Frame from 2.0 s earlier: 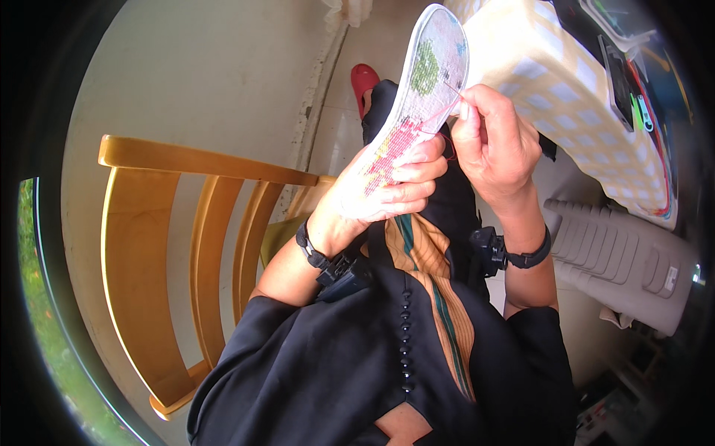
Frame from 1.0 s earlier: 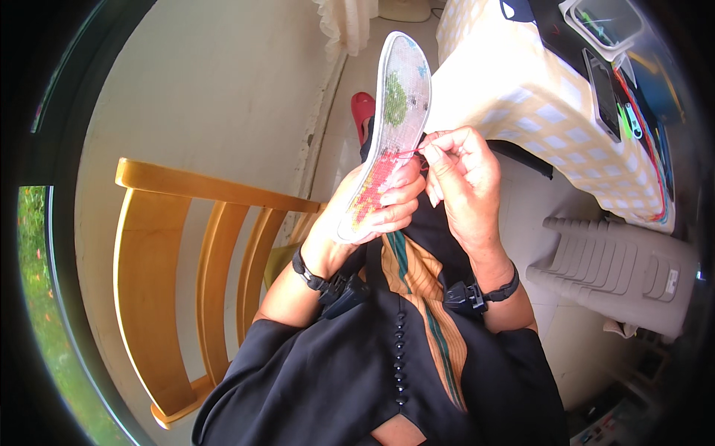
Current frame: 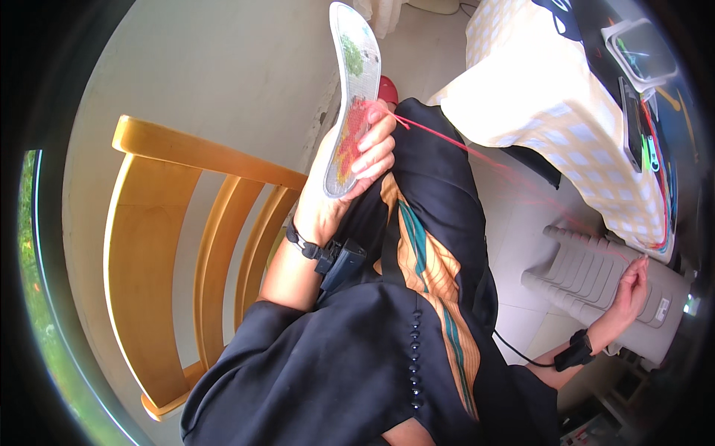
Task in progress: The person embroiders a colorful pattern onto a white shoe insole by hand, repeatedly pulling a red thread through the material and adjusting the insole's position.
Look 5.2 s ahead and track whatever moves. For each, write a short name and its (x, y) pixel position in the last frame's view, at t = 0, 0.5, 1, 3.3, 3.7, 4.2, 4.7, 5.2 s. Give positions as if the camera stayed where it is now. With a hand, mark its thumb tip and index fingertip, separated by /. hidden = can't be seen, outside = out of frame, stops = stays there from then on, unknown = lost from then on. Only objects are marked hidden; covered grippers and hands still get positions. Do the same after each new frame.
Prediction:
embroidered white shoe insole: (354, 100) (337, 97) (346, 93) (446, 128) (431, 110) (451, 114) (441, 104) (429, 93)
needle with red thread: (480, 156) (476, 158) (476, 161) hidden (468, 172) (493, 191) (509, 204) (525, 213)
left hand: (364, 105)/(368, 123) (344, 100)/(351, 115) (346, 99)/(361, 118) (424, 124)/(433, 139) (411, 112)/(425, 125) (425, 124)/(436, 124) (418, 127)/(429, 126) (406, 126)/(417, 114)
right hand: (644, 266)/(646, 254) (629, 279)/(629, 270) (620, 264)/(621, 261) (457, 147)/(450, 125) (500, 160)/(497, 134) (479, 157)/(485, 147) (451, 156)/(461, 150) (463, 165)/(469, 160)

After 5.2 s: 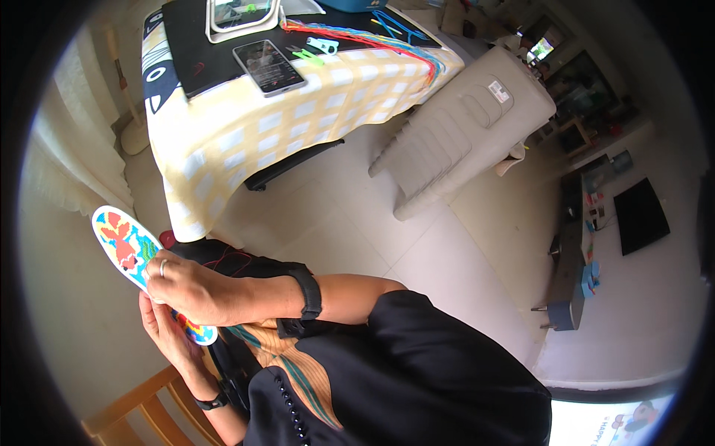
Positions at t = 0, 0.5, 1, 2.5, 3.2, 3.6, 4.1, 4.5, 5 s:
embroidered white shoe insole: (141, 265) (115, 310) (140, 280) (167, 266) (146, 276) (159, 277) (138, 307) (158, 278) (151, 278)
needle with red thread: (229, 261) (246, 204) hidden (197, 293) (214, 291) (209, 315) (182, 273) (195, 256) (237, 227)
left hand: (152, 298)/(151, 281) (115, 323)/(119, 311) (136, 297)/(149, 291) (160, 297)/(165, 294) (141, 297)/(149, 282) (149, 298)/(161, 289) (129, 309)/(142, 302) (152, 298)/(162, 282) (146, 301)/(153, 285)
right hand: (159, 304)/(162, 295) (405, 102)/(402, 97) (199, 239)/(185, 232) (186, 264)/(174, 256) (291, 151)/(284, 150) (184, 300)/(167, 290) (207, 244)/(202, 254) (212, 192)/(203, 194) (299, 139)/(288, 140)

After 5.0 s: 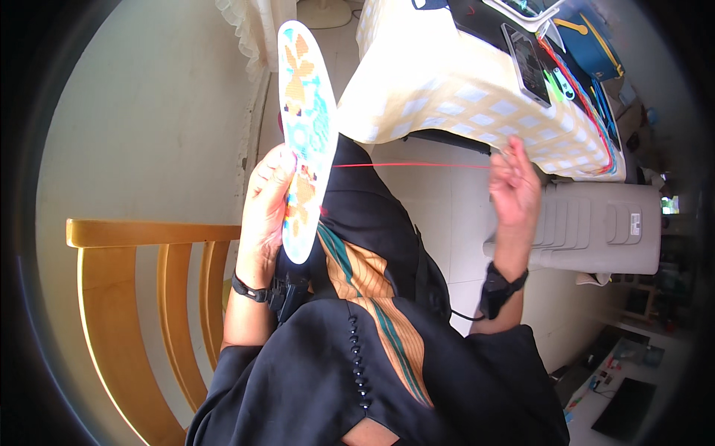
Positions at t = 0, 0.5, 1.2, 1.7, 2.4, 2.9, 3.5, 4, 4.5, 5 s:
embroidered white shoe insole: (309, 139) (275, 130) (289, 154) (315, 160) (321, 140) (223, 145) (310, 142) (313, 147) (334, 137) (373, 168)
needle with red thread: (413, 164) (391, 160) (306, 166) (331, 189) (312, 165) (407, 123) (342, 173) (339, 175) (341, 181) (344, 187)
left hand: (285, 156)/(304, 148) (258, 141)/(272, 135) (283, 166)/(315, 186) (296, 153)/(320, 166) (306, 147)/(324, 157) (207, 151)/(221, 145) (290, 143)/(308, 151) (295, 146)/(310, 158) (323, 170)/(313, 168) (319, 181)/(310, 177)
right hand: (523, 147)/(516, 140) (563, 215)/(561, 213) (329, 177)/(314, 163) (338, 175)/(327, 165) (326, 166)/(319, 156) (587, 167)/(588, 158) (366, 159)/(355, 141) (354, 170)/(342, 152) (340, 170)/(335, 156) (359, 150)/(353, 148)

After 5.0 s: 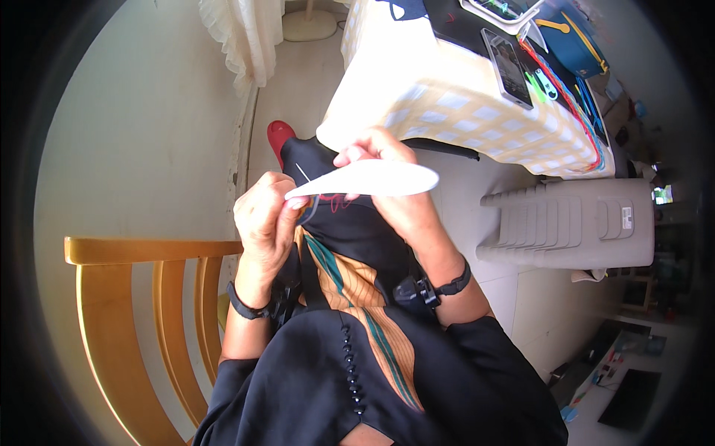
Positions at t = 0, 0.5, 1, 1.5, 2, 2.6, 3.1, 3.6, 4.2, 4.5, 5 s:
embroidered white shoe insole: (357, 181) (321, 195) (196, 159) (252, 164) (279, 169) (277, 172) (279, 174) (312, 166) (309, 159) (275, 153) (270, 148)
needle with red thread: (331, 201) (340, 235) (374, 161) (327, 184) (298, 185) (299, 185) (293, 180) (331, 210) (301, 183) (365, 153) (357, 157)
left hand: (306, 196)/(297, 192) (292, 197)/(302, 198) (192, 158)/(207, 165) (259, 165)/(276, 179) (275, 177)/(318, 181) (269, 170)/(308, 194) (269, 173)/(299, 198) (290, 159)/(314, 162) (294, 157)/(314, 161) (259, 149)/(277, 149) (248, 148)/(266, 145)
right hand: (343, 164)/(337, 162) (370, 148)/(359, 148) (569, 184)/(565, 178) (420, 150)/(415, 139) (318, 186)/(304, 176) (318, 185)/(304, 176) (328, 182)/(302, 177) (321, 177)/(314, 168) (321, 180)/(314, 171) (501, 140)/(486, 118) (550, 167)/(553, 160)

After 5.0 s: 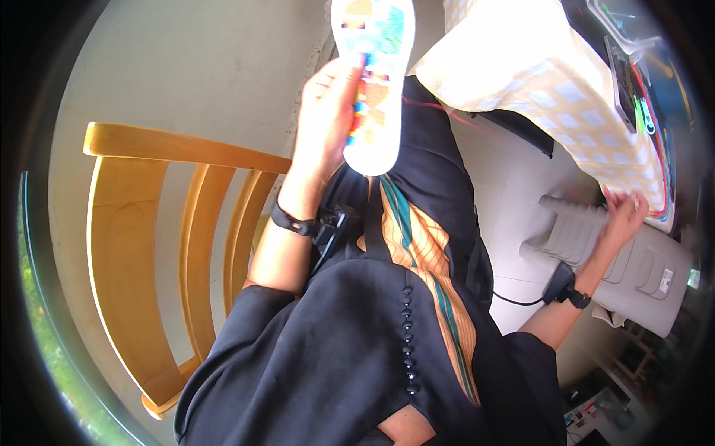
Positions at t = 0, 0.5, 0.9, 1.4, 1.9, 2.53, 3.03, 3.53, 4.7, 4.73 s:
embroidered white shoe insole: (377, 67) (431, 90) (436, 91) (463, 80) (447, 124) (284, 66) (383, 87) (395, 92) (397, 80) (386, 78)
needle with red thread: (447, 111) (443, 110) (445, 110) (461, 124) (457, 199) (441, 124) (414, 104) (412, 108) (487, 114) (491, 112)
left hand: (352, 59)/(371, 63) (411, 82)/(430, 81) (417, 85)/(434, 87) (433, 116)/(432, 108) (418, 126)/(431, 127) (287, 56)/(283, 77) (381, 93)/(406, 123) (380, 87)/(424, 117) (378, 67)/(400, 76) (372, 65)/(393, 73)
right hand: (630, 196)/(633, 191) (469, 127)/(460, 105) (468, 133)/(460, 108) (466, 113)/(462, 106) (497, 101)/(481, 98) (637, 234)/(637, 234) (443, 118)/(429, 95) (443, 123)/(421, 105) (621, 147)/(614, 117) (636, 153)/(628, 124)

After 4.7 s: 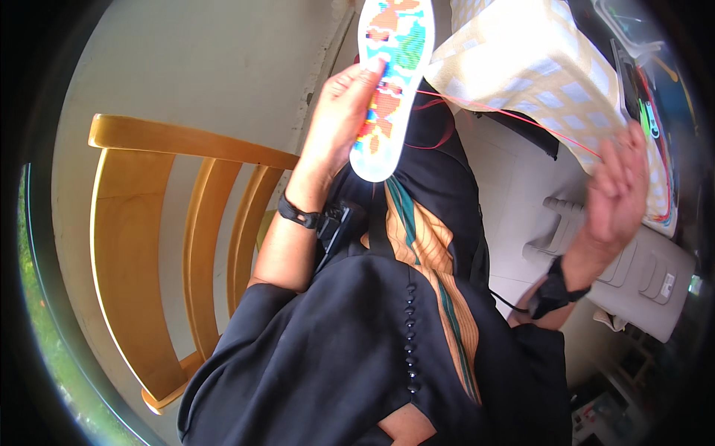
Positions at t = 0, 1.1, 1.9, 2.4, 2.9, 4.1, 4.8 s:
embroidered white shoe insole: (392, 76) (436, 92) (389, 91) (376, 127) (265, 64) (389, 87) (417, 79)
needle with red thread: (497, 111) (450, 114) (459, 159) (464, 187) (451, 117) (403, 94) (419, 94)
left hand: (378, 63)/(400, 71) (420, 80)/(439, 85) (379, 100)/(384, 96) (382, 126)/(388, 136) (278, 53)/(288, 73) (377, 106)/(419, 120) (398, 63)/(427, 77)
right hand: (640, 155)/(633, 126) (474, 136)/(465, 113) (483, 98)/(497, 95) (480, 93)/(469, 101) (653, 243)/(652, 242) (437, 119)/(414, 101) (440, 111)/(439, 87)

